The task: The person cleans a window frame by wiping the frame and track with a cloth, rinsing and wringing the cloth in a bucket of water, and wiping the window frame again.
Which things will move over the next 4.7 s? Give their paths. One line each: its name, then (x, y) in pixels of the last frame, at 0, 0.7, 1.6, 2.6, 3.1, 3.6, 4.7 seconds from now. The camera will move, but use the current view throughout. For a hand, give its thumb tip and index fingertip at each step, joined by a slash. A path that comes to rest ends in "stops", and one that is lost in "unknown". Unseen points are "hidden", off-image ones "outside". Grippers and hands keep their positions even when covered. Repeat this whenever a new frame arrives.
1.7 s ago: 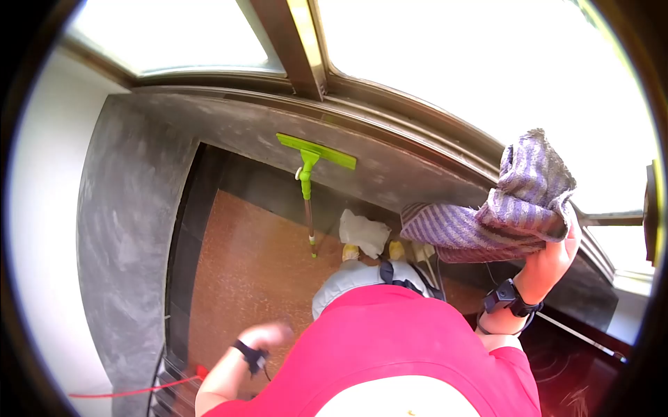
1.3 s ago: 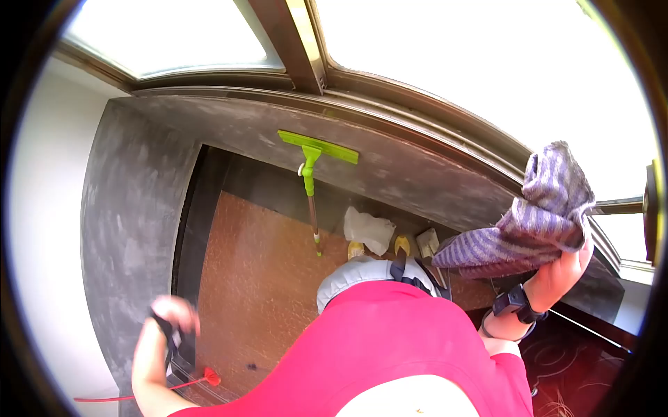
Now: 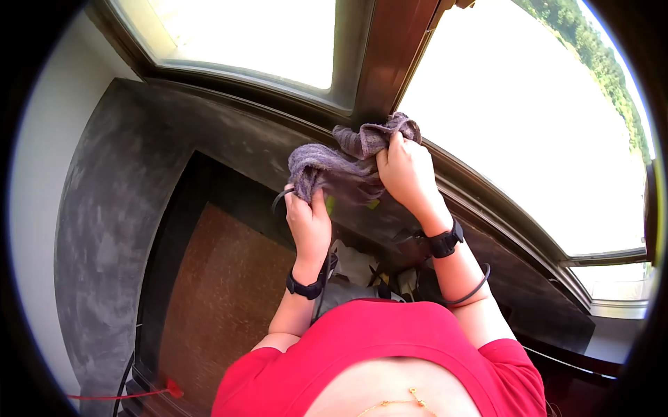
purple striped cloth: (350, 165) (408, 178) (448, 205) (481, 201) (453, 206) (458, 185) (447, 199)
left hand: (318, 186)/(312, 177) (323, 145)/(329, 123) (420, 168)/(423, 158) (433, 186)/(421, 165) (328, 165)/(325, 149) (344, 144)/(365, 124) (415, 195)/(423, 194)
right hand: (382, 150)/(392, 153) (462, 196)/(461, 180) (490, 216)/(488, 201) (496, 233)/(518, 203) (509, 245)/(520, 220) (520, 242)/(532, 227) (464, 232)/(470, 192)

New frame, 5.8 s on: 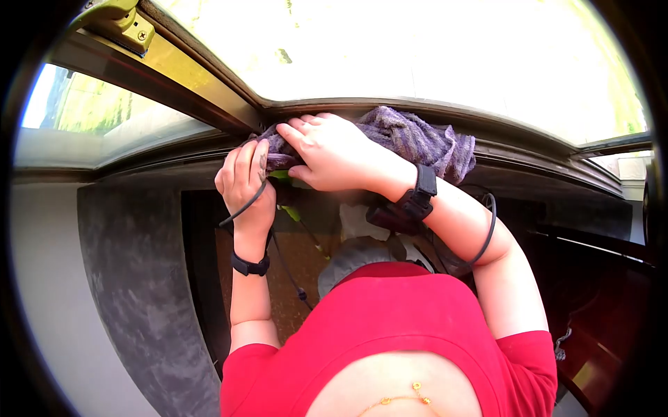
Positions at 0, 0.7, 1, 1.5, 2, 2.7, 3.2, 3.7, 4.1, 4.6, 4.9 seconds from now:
purple striped cloth: (381, 136) (385, 138) (399, 144) (344, 135) (378, 135) (508, 161) (549, 173) (491, 157) (447, 138) (447, 150) (542, 173)
left hand: (254, 170)/(263, 141) (341, 155)/(351, 126) (355, 164)/(365, 134) (248, 164)/(244, 142) (266, 172)/(265, 146) (469, 183)/(494, 167) (519, 195)/(536, 183) (410, 189)/(440, 174) (320, 189)/(339, 170) (375, 189)/(397, 174) (507, 197)/(533, 193)
right hand: (296, 165)/(289, 127) (376, 159)/(370, 120) (404, 156)/(400, 121) (325, 138)/(308, 123) (305, 153)/(300, 131) (511, 167)/(511, 142) (556, 179)/(551, 155) (493, 168)/(488, 147) (413, 160)/(414, 150) (447, 166)/(438, 137) (542, 172)/(542, 154)

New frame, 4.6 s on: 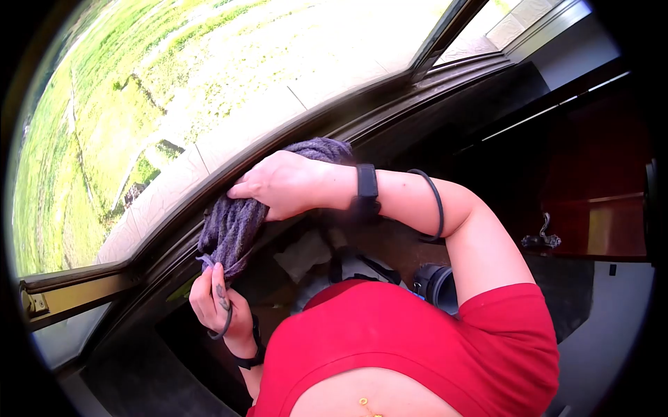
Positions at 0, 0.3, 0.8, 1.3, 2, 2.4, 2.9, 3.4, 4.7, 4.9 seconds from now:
purple striped cloth: (250, 203) (368, 135) (394, 122) (280, 197) (157, 290) (160, 276) (257, 208) (201, 250) (213, 235) (205, 244)
left hand: (214, 282)/(215, 262) (335, 197)/(359, 172) (366, 174)/(379, 153) (246, 259)/(250, 239) (152, 338)/(143, 322) (153, 320)/(139, 301) (229, 249)/(229, 230) (184, 300)/(173, 282) (193, 259)/(189, 245) (191, 280)/(185, 269)
right hand: (265, 212)/(240, 196) (377, 129)/(364, 112) (414, 119)/(391, 98) (315, 186)/(287, 169) (178, 284)/(156, 278) (175, 284)/(166, 279) (290, 197)/(264, 186) (223, 245)/(202, 236) (248, 225)/(220, 213) (235, 238)/(204, 227)

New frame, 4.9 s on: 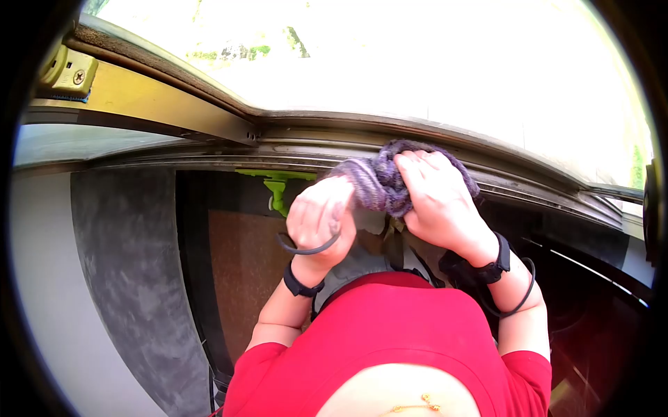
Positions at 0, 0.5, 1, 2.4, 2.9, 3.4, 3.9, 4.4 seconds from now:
purple striped cloth: (388, 177) (273, 164) (393, 180) (271, 160) (483, 195) (531, 208) (375, 182) (477, 193)
left hand: (336, 196)/(346, 183) (232, 199)/(229, 192) (324, 191)/(336, 183) (225, 199)/(223, 195) (435, 204)/(450, 196) (491, 221)/(507, 218) (322, 232)/(324, 224) (432, 212)/(441, 202)
right hand: (416, 195)/(399, 161) (290, 179)/(285, 165) (420, 194)/(421, 176) (280, 178)/(283, 166) (500, 205)/(502, 188) (543, 214)/(544, 197) (387, 193)/(394, 185) (491, 201)/(492, 194)

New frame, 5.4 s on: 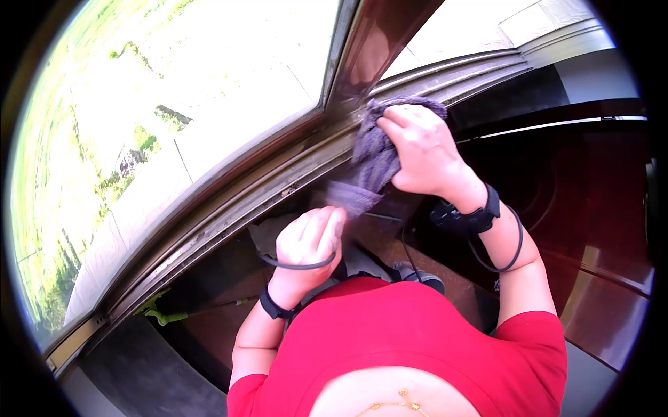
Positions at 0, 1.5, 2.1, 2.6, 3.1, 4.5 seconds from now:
purple striped cloth: (376, 151) (221, 246) (271, 224) (154, 293) (215, 256) (141, 359)
left hand: (328, 223)/(339, 213) (205, 297)/(207, 292) (263, 289)/(264, 283) (152, 337)/(149, 333) (194, 296)/(191, 296) (126, 374)/(115, 338)
right hand: (395, 153)/(385, 131) (238, 247)/(221, 236) (303, 198)/(283, 181) (167, 294)/(166, 288) (248, 240)/(228, 225) (229, 304)/(190, 268)

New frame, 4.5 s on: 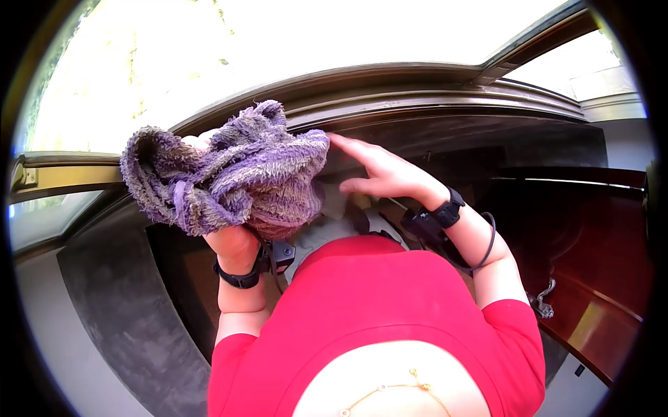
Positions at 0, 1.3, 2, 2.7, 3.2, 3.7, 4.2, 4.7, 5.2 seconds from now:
purple striped cloth: (235, 175) (257, 157) (260, 152) (255, 119) (266, 126) (273, 133) (186, 166) (144, 189) (172, 171)
left hand: (191, 183)/(207, 137) (217, 201)/(183, 184) (224, 204)/(207, 200) (221, 168)/(193, 162) (247, 164)/(230, 153) (262, 174)/(245, 152) (192, 205)/(178, 192) (160, 216)/(142, 219) (176, 199)/(145, 172)
right hand: (342, 188)/(323, 134) (397, 103)/(391, 93) (390, 89)/(386, 78) (423, 77)/(414, 63) (371, 135)/(360, 102) (364, 149)/(349, 103) (237, 192)/(227, 139) (173, 207)/(166, 179) (203, 195)/(181, 163)

